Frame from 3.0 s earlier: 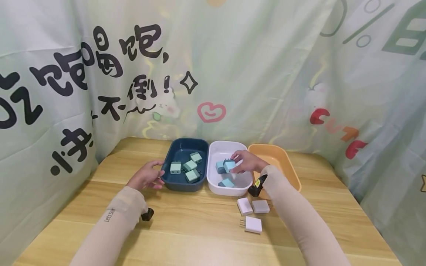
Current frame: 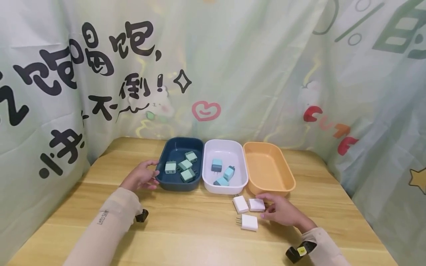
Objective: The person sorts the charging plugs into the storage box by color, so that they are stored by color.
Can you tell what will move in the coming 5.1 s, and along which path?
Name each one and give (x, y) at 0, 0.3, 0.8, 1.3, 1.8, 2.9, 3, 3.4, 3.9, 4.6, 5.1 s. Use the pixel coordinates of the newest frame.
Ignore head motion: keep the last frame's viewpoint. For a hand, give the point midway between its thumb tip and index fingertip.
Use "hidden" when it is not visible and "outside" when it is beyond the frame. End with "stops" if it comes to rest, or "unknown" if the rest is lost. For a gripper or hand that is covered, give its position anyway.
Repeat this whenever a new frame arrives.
white charging plug: (256, 205) (257, 205) (259, 205) (257, 199) (259, 187) (259, 172) (259, 170) (257, 167) (256, 166) (257, 171) (257, 173)
right hand: (262, 208) (261, 209) (265, 211) (264, 204) (266, 191) (266, 173) (266, 172) (264, 170) (262, 167) (264, 165) (268, 161)

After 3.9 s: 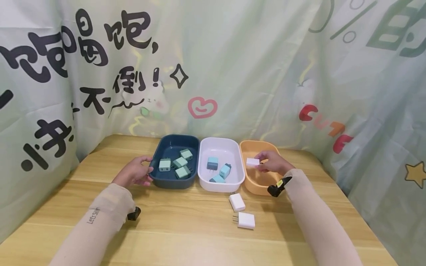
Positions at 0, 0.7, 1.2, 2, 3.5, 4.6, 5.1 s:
white charging plug: (246, 220) (246, 220) (246, 220) (246, 220) (246, 219) (245, 213) (248, 204)
right hand: (259, 165) (261, 163) (265, 159) (267, 173) (253, 219) (251, 218) (255, 209)

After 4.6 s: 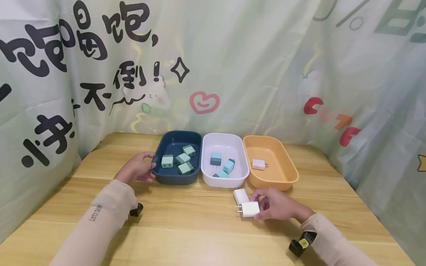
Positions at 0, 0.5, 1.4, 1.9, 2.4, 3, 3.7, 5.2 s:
white charging plug: (250, 209) (254, 200) (264, 176) (265, 167) (261, 160) (260, 153) (262, 148) (255, 153)
right hand: (257, 213) (260, 204) (271, 181) (272, 171) (267, 164) (267, 156) (268, 151) (266, 149)

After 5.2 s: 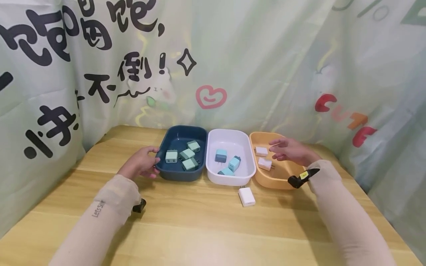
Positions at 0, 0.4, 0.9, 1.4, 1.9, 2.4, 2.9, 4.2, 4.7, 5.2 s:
white charging plug: (247, 197) (247, 197) (247, 197) (245, 197) (247, 198) (258, 188) (268, 177) (276, 162) (280, 156) (279, 154)
right hand: (274, 147) (274, 164) (263, 191) (251, 200) (253, 202) (265, 192) (275, 181) (283, 164) (287, 159) (286, 157)

